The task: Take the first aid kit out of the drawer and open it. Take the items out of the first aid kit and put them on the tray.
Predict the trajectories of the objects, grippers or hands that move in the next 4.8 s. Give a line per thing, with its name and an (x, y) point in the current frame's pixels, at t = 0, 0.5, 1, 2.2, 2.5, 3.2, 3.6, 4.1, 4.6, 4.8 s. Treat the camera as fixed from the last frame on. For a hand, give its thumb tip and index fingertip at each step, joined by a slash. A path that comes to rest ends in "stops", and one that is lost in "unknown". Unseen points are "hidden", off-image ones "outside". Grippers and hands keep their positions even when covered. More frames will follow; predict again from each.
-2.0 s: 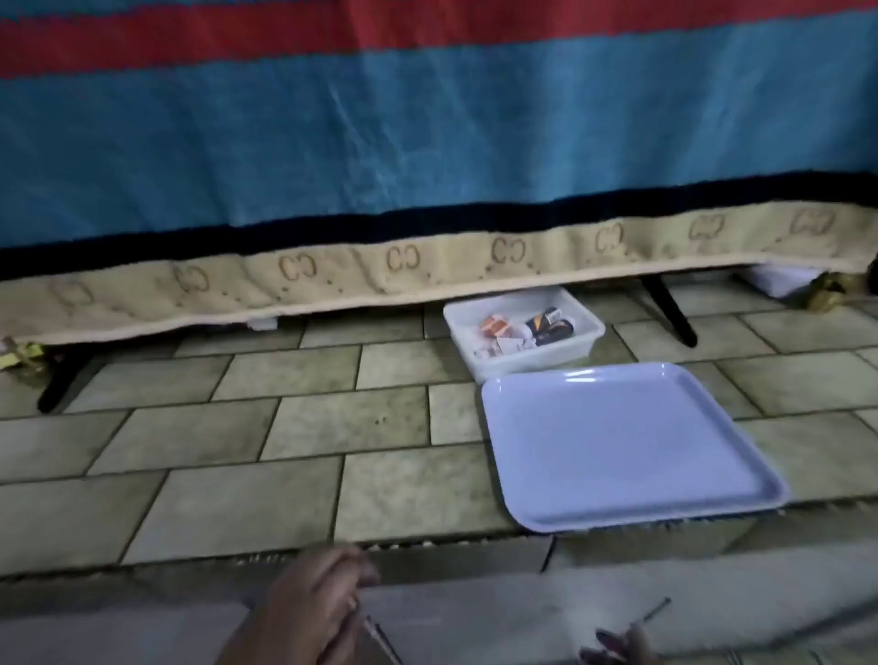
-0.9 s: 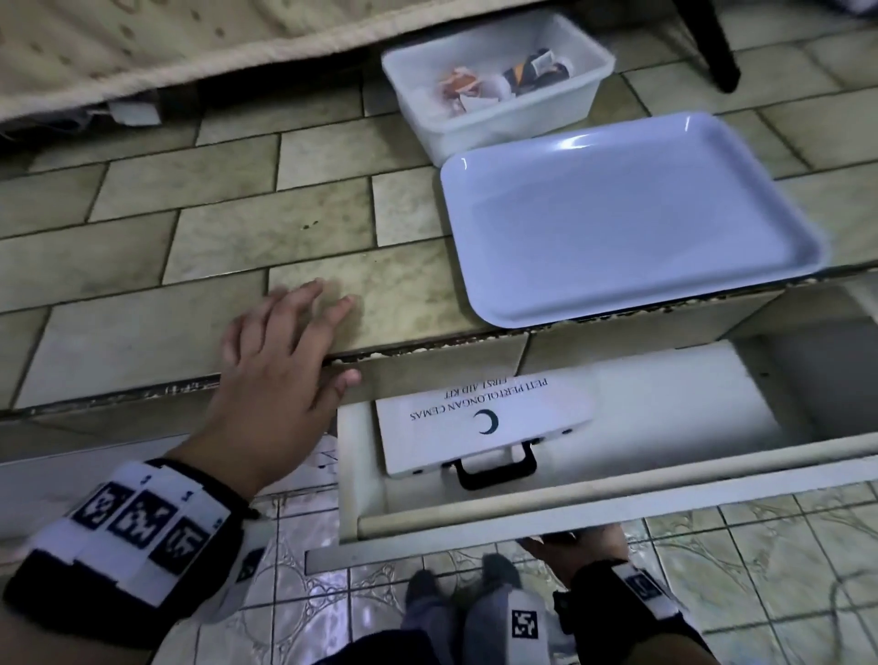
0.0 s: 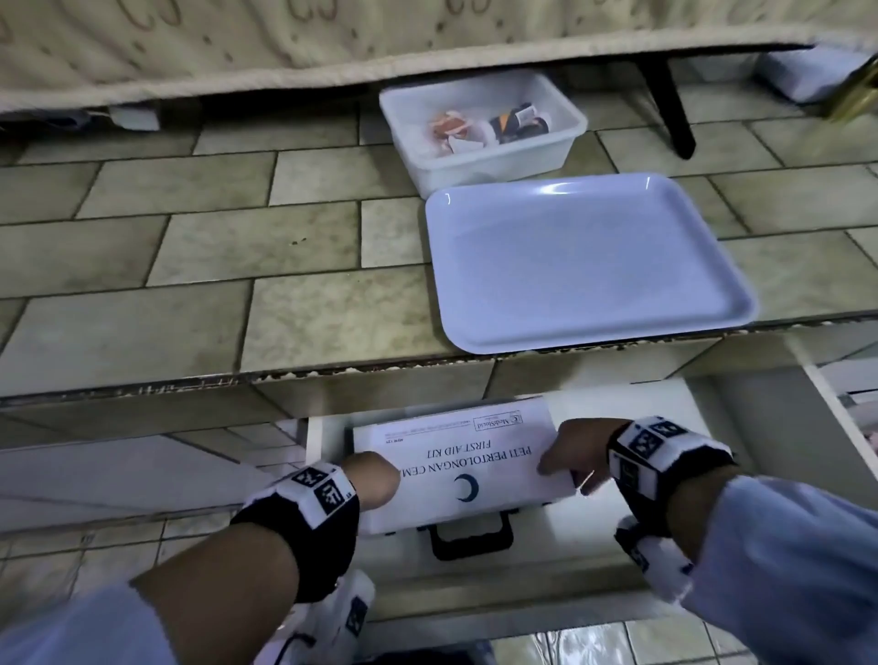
white wooden drawer: (590, 500) (590, 500) (590, 500) (585, 440) (497, 440) hidden hidden hidden hidden hidden
white first aid kit case: (464, 469) (478, 504) (166, 293) (188, 231) (188, 231) (212, 199) (232, 167) (233, 122) (221, 100) (221, 100)
left hand: (388, 474)/(388, 483) (341, 479)/(308, 522) outside (354, 502)/(339, 456) (142, 373)/(86, 345) (97, 226)/(111, 239) (98, 183)/(113, 196) outside outside (354, 72)/(367, 70)
right hand: (534, 471)/(551, 468) (592, 503)/(682, 522) (329, 255)/(398, 263) (554, 500)/(588, 486) (396, 286)/(419, 298) (333, 176)/(327, 206) (330, 123)/(334, 155) outside (394, 129)/(417, 121) (411, 180)/(442, 149)

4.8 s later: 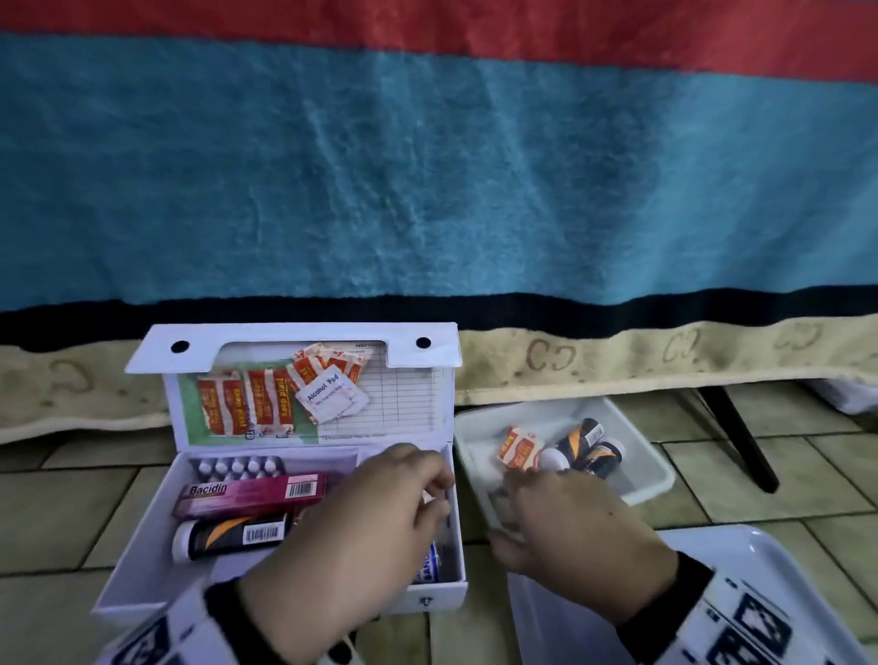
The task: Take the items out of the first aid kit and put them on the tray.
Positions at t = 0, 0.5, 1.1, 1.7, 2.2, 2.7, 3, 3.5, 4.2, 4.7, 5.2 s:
white first aid kit case: (295, 473) (295, 473) (295, 473) (295, 473) (295, 473) (295, 473) (295, 473) (306, 483) (328, 482) (345, 467) (340, 470)
white plastic tub of supplies: (562, 455) (546, 457) (572, 473) (574, 468) (613, 448) (587, 461) stops
clear plastic lid: (562, 450) (550, 448) (585, 358) (783, 375) (679, 490) (620, 517) hidden hidden hidden hidden hidden
left hand: (459, 487)/(470, 478) (474, 569)/(512, 560) (469, 555)/(504, 536) (539, 520)/(549, 518) (553, 491)/(595, 501) (526, 495)/(546, 498) (533, 513)/(543, 506) (459, 619)/(458, 577) (399, 587)/(420, 556) (223, 620)/(202, 622) (224, 607)/(199, 614)
right hand: (505, 578)/(537, 536) (505, 462)/(542, 482) (612, 331)/(597, 316) outside (786, 498)/(788, 483) (685, 519)/(696, 521) (681, 576)/(694, 586) outside/(517, 576) (546, 639)/(511, 556) (332, 546)/(343, 543) (311, 565)/(319, 563)

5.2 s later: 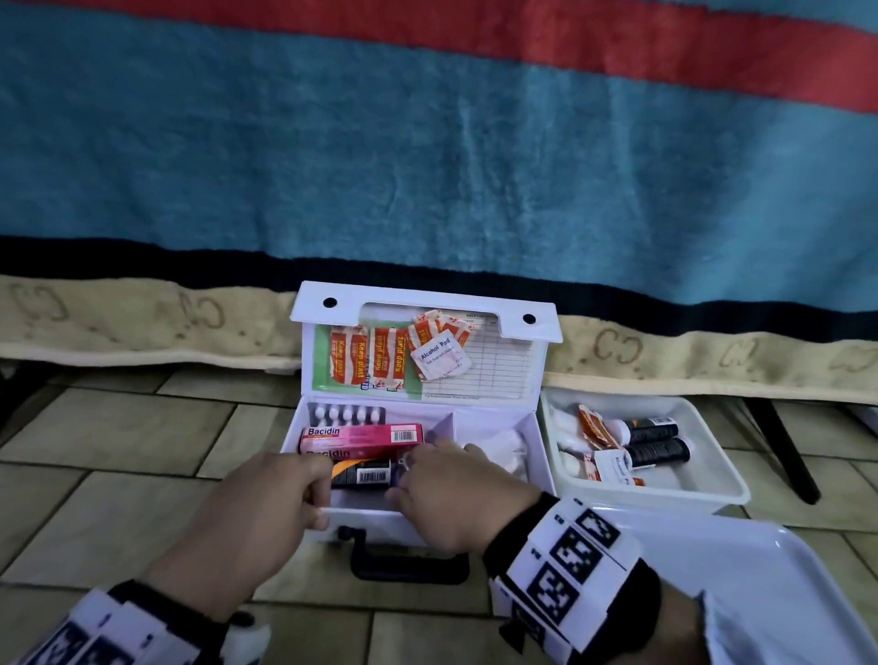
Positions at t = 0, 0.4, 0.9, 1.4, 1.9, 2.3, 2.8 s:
purple tape roll: (401, 476) (393, 481) (638, 518) (586, 543) (600, 548) (616, 553) (616, 553)
small clear reddish case: (418, 465) (418, 465) (418, 465) (418, 465) (418, 465) (407, 491) (424, 446)
right hand: (397, 495)/(397, 499) (378, 504)/(401, 512) (637, 565)/(607, 512) (575, 556)/(584, 563) (439, 467)/(434, 477) (406, 477)/(416, 476) (423, 467)/(398, 429)

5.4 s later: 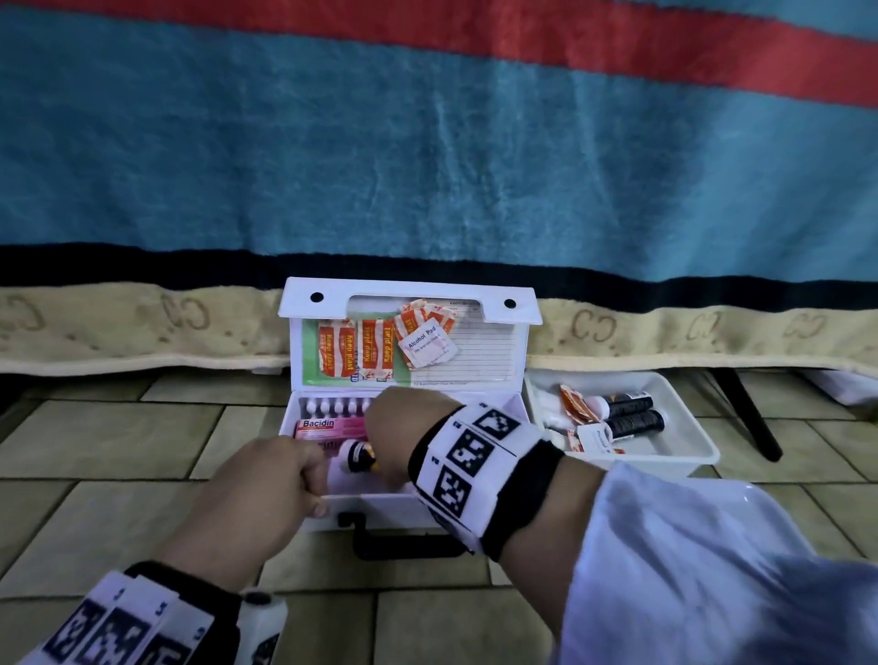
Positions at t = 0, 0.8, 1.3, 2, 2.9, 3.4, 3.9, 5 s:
black and orange tube: (359, 455) (608, 591) (605, 615) stops
pink Bacidin box: (331, 431) (331, 431) (331, 431) (342, 445) (843, 546) outside stops
blister pack of white pills: (336, 407) (336, 407) (336, 407) (336, 407) (336, 407) (336, 407) (335, 415) (769, 535)
left hand: (326, 511)/(311, 503) (317, 527)/(327, 505) (330, 513)/(321, 503) (324, 514)/(313, 503) (386, 503)/(409, 513) (380, 511)/(379, 512) (376, 499)/(351, 512) (416, 500)/(460, 483)
right hand: (382, 455)/(405, 457) (624, 646)/(667, 643) (463, 445)/(473, 440) (384, 440)/(382, 435) (827, 580)/(867, 632) (573, 457)/(561, 418) (352, 454)/(347, 422) (801, 556)/(797, 550)

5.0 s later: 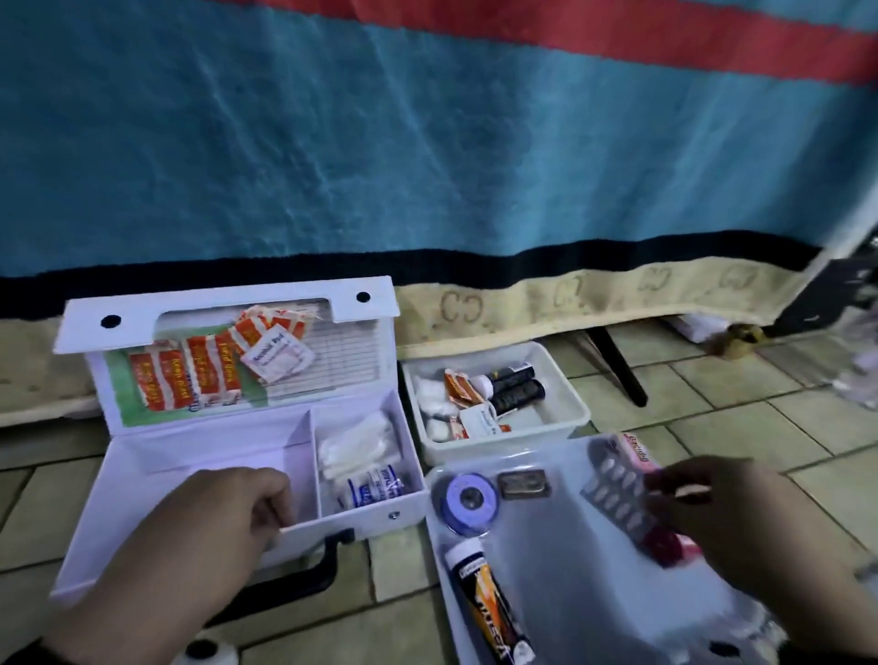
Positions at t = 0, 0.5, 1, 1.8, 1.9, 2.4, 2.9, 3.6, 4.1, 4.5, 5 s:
blister pack of white pills: (620, 495) (604, 485) stops
wrapped bandage with blue label: (370, 487) (370, 487) (358, 491) (367, 480) (415, 415) (553, 510) (554, 490) (553, 484) (552, 473) stops
clear bag of cotton buds: (355, 443) (355, 443) (355, 443) (355, 443) (355, 443) (355, 443) (355, 443) (345, 450) (424, 358) (583, 505) (526, 478)
left hand: (274, 537)/(318, 509) (285, 547)/(319, 522) (279, 531)/(292, 541) (281, 536)/(293, 544) (284, 533)/(294, 540) (280, 542)/(290, 546) (281, 542)/(291, 545) (283, 535)/(291, 541) (281, 533)/(289, 542) (283, 549)/(311, 522) (286, 544)/(304, 531)
right hand: (652, 504)/(645, 503) (622, 502)/(633, 507) (375, 477)/(358, 466) (371, 495)/(362, 440) (415, 436)/(422, 392) (529, 508)/(548, 500) (545, 470)/(559, 474) (378, 436)/(360, 417) (429, 369)/(448, 376) (574, 517)/(592, 492) (542, 490)/(531, 471)

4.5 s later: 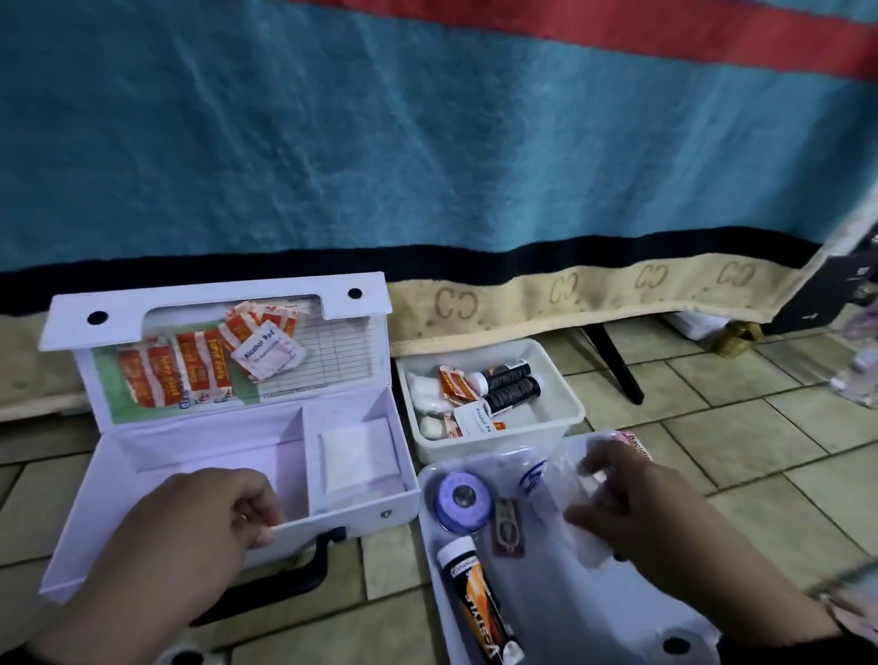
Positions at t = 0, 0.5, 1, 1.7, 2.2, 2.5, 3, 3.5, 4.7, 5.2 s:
clear bag of cotton buds: (573, 505) (517, 476) (514, 482) (510, 491) (510, 491) (510, 491) (510, 491) (510, 491) hidden hidden
small white gauze roll: (333, 462) (333, 462) (326, 459) (503, 379) (534, 474) (532, 474) (530, 474) (527, 474) hidden hidden
flat white gauze packet: (362, 454) (362, 454) (362, 454) (362, 454) (362, 454) (362, 454) (334, 466) (548, 498) hidden hidden
left hand: (271, 548)/(300, 521) (275, 543)/(292, 530) (277, 534)/(279, 539) (268, 540)/(277, 542) (272, 546)/(302, 519) (276, 541)/(281, 541) (273, 527)/(276, 532) (270, 534)/(274, 543) (222, 547)/(200, 566) (226, 523)/(203, 536)
right hand: (566, 515)/(583, 491) (534, 488)/(523, 469) (370, 454)/(359, 450) (493, 377)/(509, 373) (526, 482)/(539, 468) (456, 431)/(458, 416) (347, 460)/(345, 450) (576, 509)/(552, 505) (315, 336)/(297, 274) (260, 339)/(248, 294)

